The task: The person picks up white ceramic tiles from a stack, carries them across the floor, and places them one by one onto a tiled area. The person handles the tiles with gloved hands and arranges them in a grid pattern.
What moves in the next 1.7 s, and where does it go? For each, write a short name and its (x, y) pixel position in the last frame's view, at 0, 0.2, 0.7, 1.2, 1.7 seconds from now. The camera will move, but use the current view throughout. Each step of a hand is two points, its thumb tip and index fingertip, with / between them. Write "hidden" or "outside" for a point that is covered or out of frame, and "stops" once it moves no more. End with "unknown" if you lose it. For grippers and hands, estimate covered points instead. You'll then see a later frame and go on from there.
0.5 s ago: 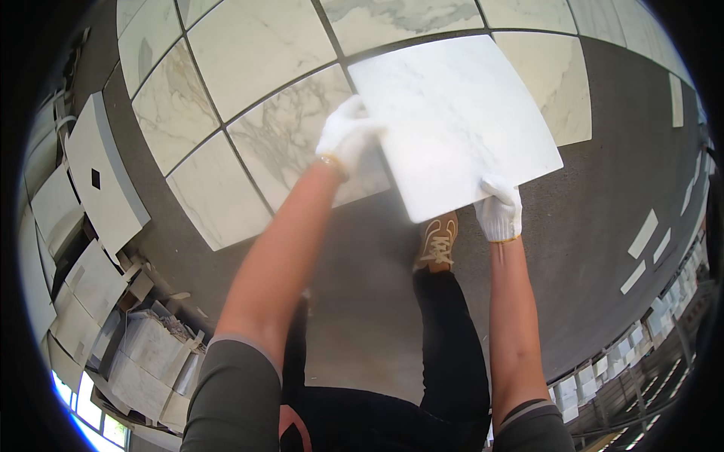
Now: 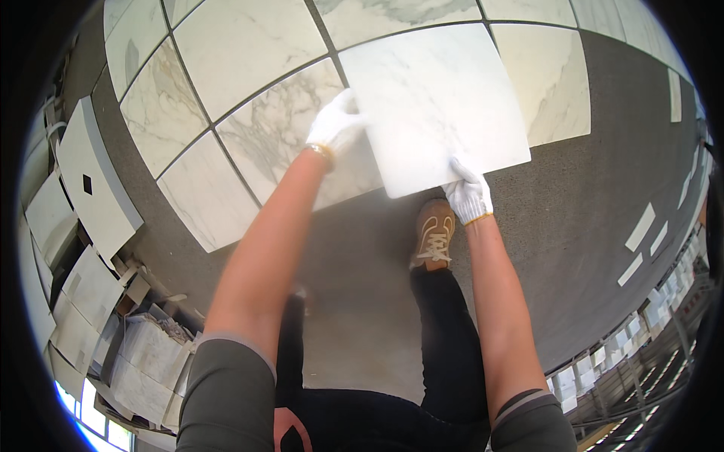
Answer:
left hand: (372, 118)/(359, 91) (369, 159)/(354, 131) (346, 258)/(337, 233) (346, 288)/(337, 256) (338, 288)/(334, 259)
right hand: (456, 158)/(452, 147) (451, 152)/(444, 145) (453, 150)/(448, 148) (455, 152)/(454, 150) (455, 153)/(459, 170)

